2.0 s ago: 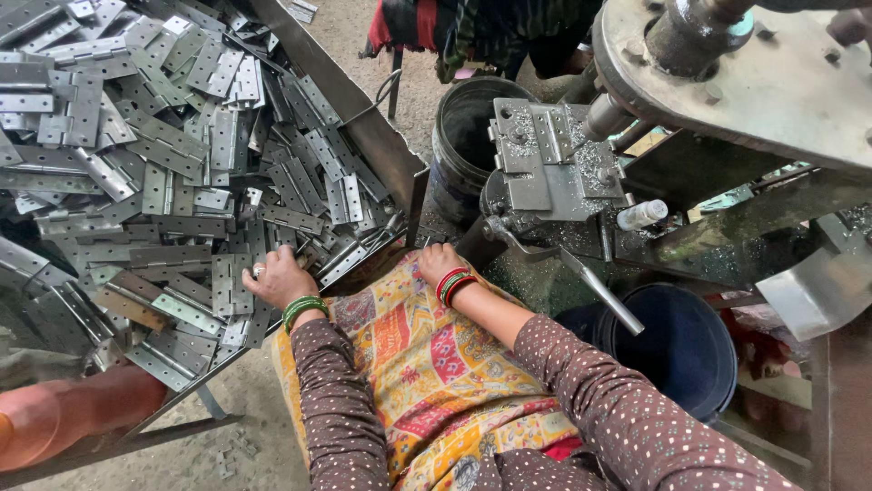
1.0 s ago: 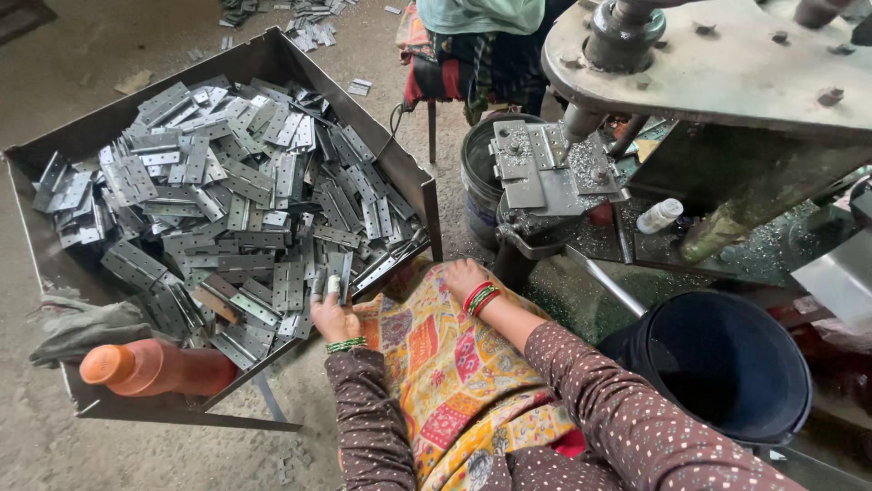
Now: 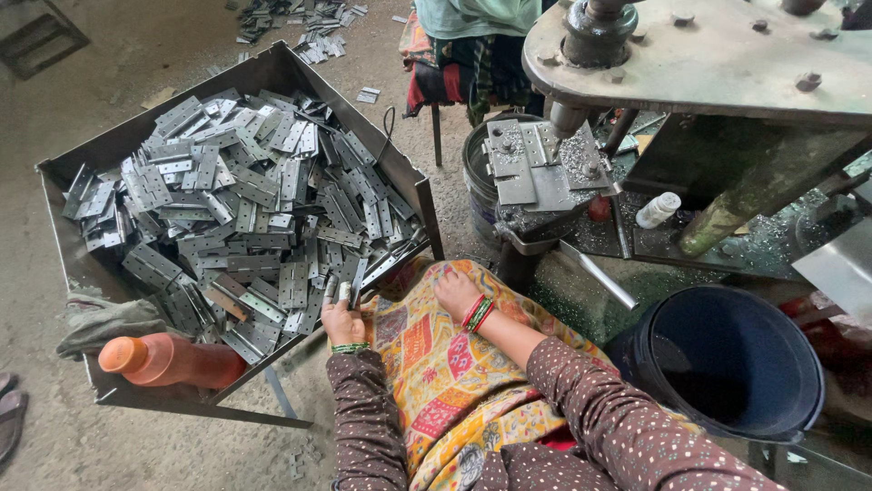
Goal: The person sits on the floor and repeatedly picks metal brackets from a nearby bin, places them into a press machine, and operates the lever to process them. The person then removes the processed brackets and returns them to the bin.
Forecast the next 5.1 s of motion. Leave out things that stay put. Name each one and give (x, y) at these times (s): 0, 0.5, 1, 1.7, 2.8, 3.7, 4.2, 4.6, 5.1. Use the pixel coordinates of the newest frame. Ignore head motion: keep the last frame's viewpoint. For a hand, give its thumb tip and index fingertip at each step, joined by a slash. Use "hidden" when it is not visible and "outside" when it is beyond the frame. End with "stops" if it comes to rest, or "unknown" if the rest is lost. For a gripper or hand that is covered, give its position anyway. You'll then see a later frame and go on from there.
metal press lever: (597, 274) (597, 274) (597, 274) (597, 274) (580, 262) (582, 268) (582, 268) (581, 268) (574, 284)
steel hinge: (350, 274) (348, 273) (349, 271) (350, 272) (352, 264) (543, 184) (547, 180) (547, 179) (543, 173)
left hand: (345, 293)/(334, 277) (343, 293)/(331, 278) (343, 292)/(333, 279) (344, 292)/(331, 279) (347, 279)/(336, 264) (549, 212)/(540, 182) (550, 205)/(541, 188) (552, 203)/(542, 186) (546, 198)/(539, 178)
right hand: (446, 297)/(445, 291) (445, 297)/(444, 291) (444, 296)/(443, 290) (443, 295)/(442, 291) (584, 279)/(599, 266) (581, 296)/(601, 295) (579, 293)/(601, 290) (580, 293)/(603, 293) (571, 302)/(591, 304)

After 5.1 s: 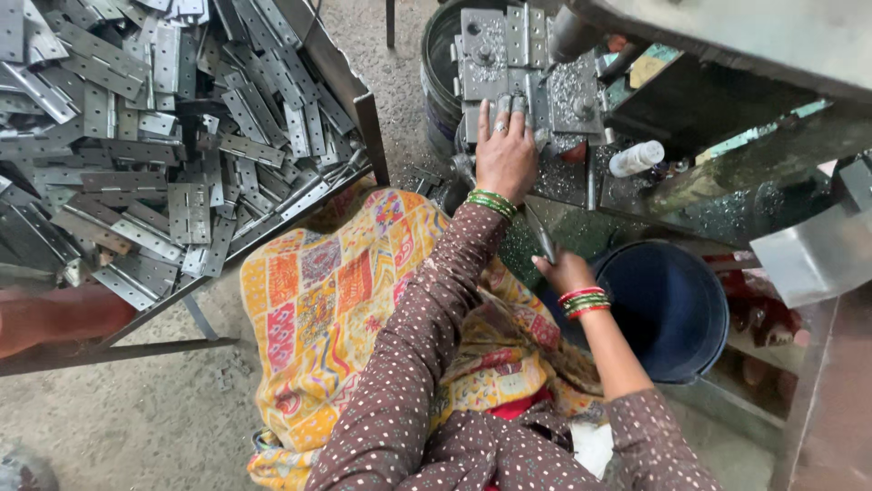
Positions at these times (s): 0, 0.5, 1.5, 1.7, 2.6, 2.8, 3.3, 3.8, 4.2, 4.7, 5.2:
steel hinge: (527, 98) (526, 86) (528, 91) (531, 89) (524, 90) (524, 73) (528, 67) (528, 47) (529, 128) (553, 85) (507, 97)
left hand: (526, 134)/(522, 104) (528, 124)/(522, 112) (524, 129)/(521, 116) (524, 126)/(520, 108) (527, 127)/(520, 113) (519, 120)/(517, 113) (524, 111)/(521, 110) (524, 102)/(522, 105) (527, 174)/(526, 156) (555, 119)/(559, 103) (513, 138)/(510, 107)

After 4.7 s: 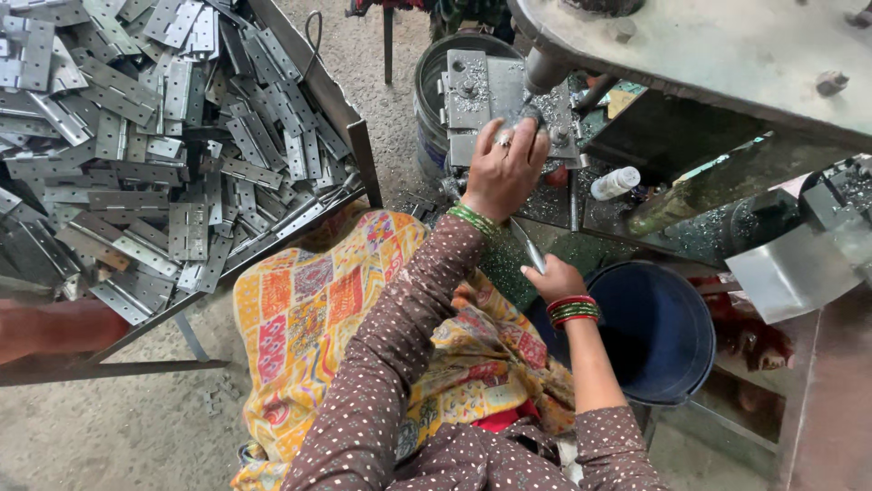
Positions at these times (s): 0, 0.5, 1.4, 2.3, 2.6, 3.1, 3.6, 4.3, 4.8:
steel hinge: (529, 117) (487, 126) (489, 137) (489, 137) (497, 133) (509, 143) (508, 140) (507, 128) (508, 124)
left hand: (531, 147)/(534, 134) (493, 164)/(490, 136) (482, 210)/(480, 184) (477, 205)/(472, 183) (490, 183)/(483, 149) (510, 178)/(504, 155) (508, 165)/(501, 141) (504, 159)/(498, 140) (506, 153)/(501, 131)

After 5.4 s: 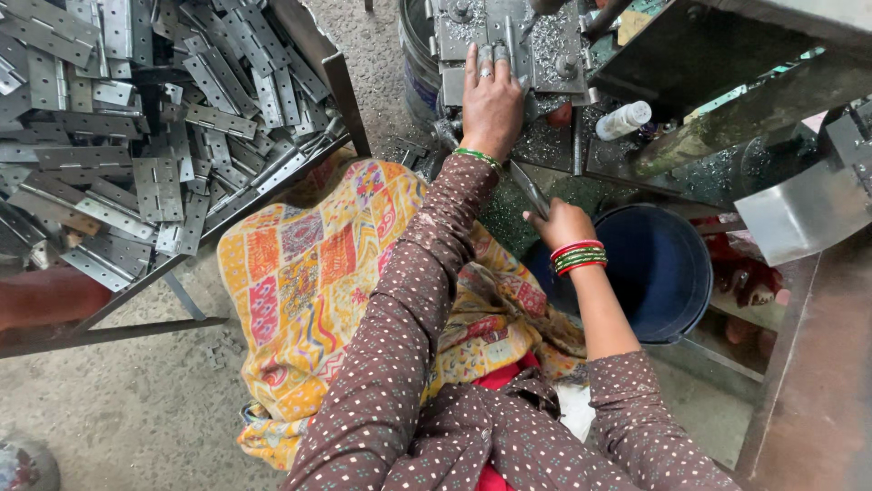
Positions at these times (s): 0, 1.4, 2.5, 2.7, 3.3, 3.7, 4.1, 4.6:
steel hinge: (510, 48) (513, 29) (501, 11) stops
left hand: (505, 83)/(503, 63) (513, 82)/(505, 65) (435, 143)/(436, 107) (328, 142)/(309, 119) (287, 106)/(264, 88) (306, 112)/(264, 94) (302, 111)/(265, 105) (269, 122)/(260, 108)

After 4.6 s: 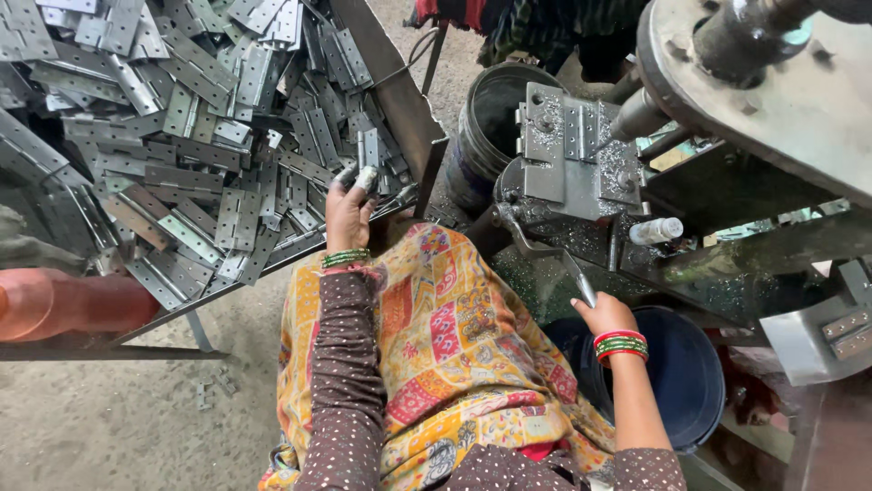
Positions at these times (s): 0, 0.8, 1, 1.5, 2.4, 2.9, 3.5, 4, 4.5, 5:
metal press lever: (580, 280) (577, 287) (579, 285) (575, 286) (560, 290) (563, 289) (565, 291) (569, 286) stops
steel hinge: (580, 131) (580, 131) (580, 131) (585, 126) (588, 108) (584, 94) hidden hidden hidden hidden
steel hinge: (369, 153) (567, 185) (592, 200) (586, 177) (590, 160) (588, 144) (588, 136) (584, 159) (617, 220) (571, 187)
left hand: (364, 180)/(356, 166) (556, 211)/(554, 181) (579, 234)/(578, 206) (579, 202)/(576, 177) (578, 193)/(575, 181) (579, 185)/(574, 177) (575, 175)/(571, 170) (576, 201)/(571, 190) (602, 226)/(599, 210) (557, 198)/(553, 170)
right hand: (573, 301)/(591, 308) (569, 302)/(589, 309) (571, 302)/(588, 309) (568, 305)/(588, 313) (554, 304)/(567, 311) (558, 305)/(573, 312) (558, 308)/(577, 314) (563, 307)/(582, 313) stops

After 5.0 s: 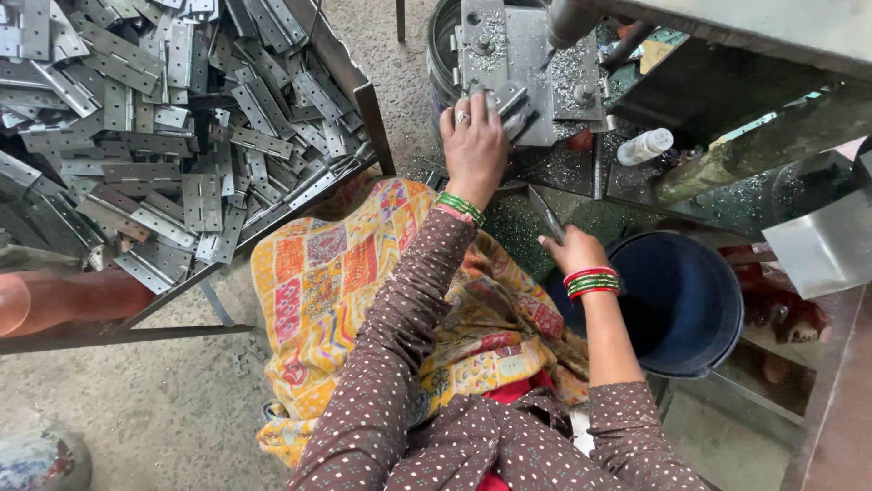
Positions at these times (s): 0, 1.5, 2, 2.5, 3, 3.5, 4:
metal press lever: (549, 220) (541, 224) (552, 219) (557, 214) (520, 212) hidden hidden
steel hinge: (508, 110) (523, 71) (519, 64) (525, 48) (460, 33) stops
left hand: (498, 126)/(487, 96) (528, 104)/(524, 78) (523, 103)/(518, 87) (523, 100)/(523, 93) (475, 113)/(475, 95) (238, 171)/(210, 159) (222, 175)/(206, 164)
right hand: (540, 241)/(566, 245) (535, 236)/(553, 241) (541, 239)/(566, 242) (546, 237)/(573, 240) (507, 223)/(530, 226) (376, 223)/(401, 215) (301, 273)/(322, 253)

